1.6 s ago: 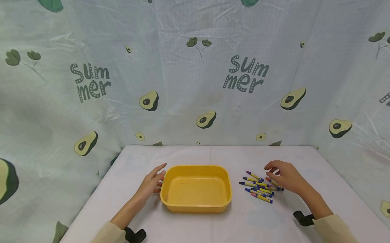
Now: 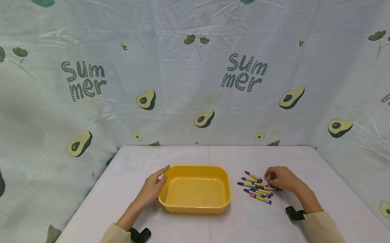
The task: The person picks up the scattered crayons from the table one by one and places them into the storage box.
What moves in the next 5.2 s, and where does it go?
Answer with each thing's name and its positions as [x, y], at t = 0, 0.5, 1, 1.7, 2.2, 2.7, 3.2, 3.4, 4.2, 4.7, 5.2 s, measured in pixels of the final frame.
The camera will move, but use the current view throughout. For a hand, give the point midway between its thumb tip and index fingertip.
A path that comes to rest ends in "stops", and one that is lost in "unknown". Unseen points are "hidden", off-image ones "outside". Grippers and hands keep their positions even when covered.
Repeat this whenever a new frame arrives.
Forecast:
orange crayon with yellow wrapper: [271, 182] [271, 182] [272, 180] [263, 172] [242, 169] [214, 163] [193, 169] [189, 176] [187, 187] stops
right hand: [264, 181] [266, 182] [266, 181] [257, 172] [236, 169] [208, 163] [187, 170] [181, 175] [179, 187] [181, 184] [214, 173]

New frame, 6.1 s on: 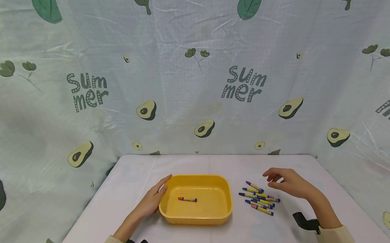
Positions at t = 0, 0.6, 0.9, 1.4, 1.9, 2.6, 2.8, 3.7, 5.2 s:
dark blue crayon with yellow wrapper: [271, 199] [271, 199] [271, 199] [271, 199] [271, 199] [272, 200] [272, 200] [271, 199] [271, 187]
right hand: [262, 182] [266, 184] [267, 185] [270, 188] [269, 191] [270, 198] [270, 198] [269, 199] [266, 187]

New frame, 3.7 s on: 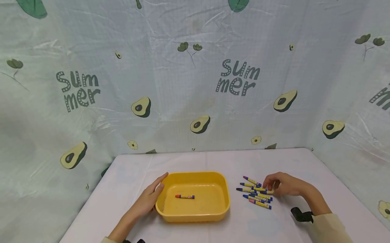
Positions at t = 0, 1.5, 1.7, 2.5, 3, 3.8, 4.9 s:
dark blue crayon with yellow wrapper: [268, 192] [268, 180] [265, 179] [235, 170] [214, 171] [191, 185] [187, 196]
right hand: [266, 193] [263, 181] [260, 181] [230, 170] [209, 172] [185, 186] [181, 196]

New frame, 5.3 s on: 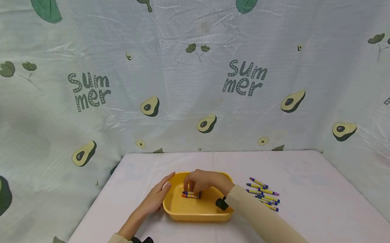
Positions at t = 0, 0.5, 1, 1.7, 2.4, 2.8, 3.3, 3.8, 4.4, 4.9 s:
right hand: [187, 192] [187, 189] [199, 179] [245, 170] [254, 177] [253, 178] [254, 181] [255, 181] [257, 179] [255, 177]

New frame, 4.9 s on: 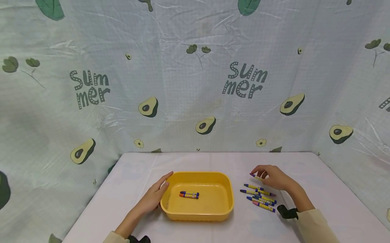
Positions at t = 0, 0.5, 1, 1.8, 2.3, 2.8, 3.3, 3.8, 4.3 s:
purple crayon with yellow wrapper: [258, 178] [254, 176] [249, 176] [225, 173] [201, 171] [192, 182] [189, 190] stops
right hand: [253, 179] [249, 176] [244, 175] [221, 173] [197, 172] [187, 183] [185, 189] stops

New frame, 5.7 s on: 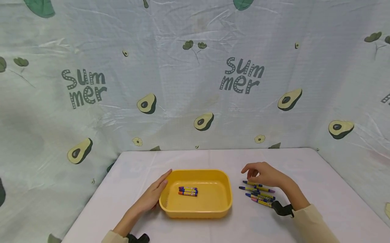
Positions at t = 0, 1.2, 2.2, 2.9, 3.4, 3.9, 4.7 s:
blue crayon with yellow wrapper: [252, 184] [252, 184] [252, 182] [252, 178] [252, 176] [249, 176] [238, 172]
right hand: [242, 177] [244, 183] [244, 182] [245, 177] [245, 176] [242, 175] [231, 172]

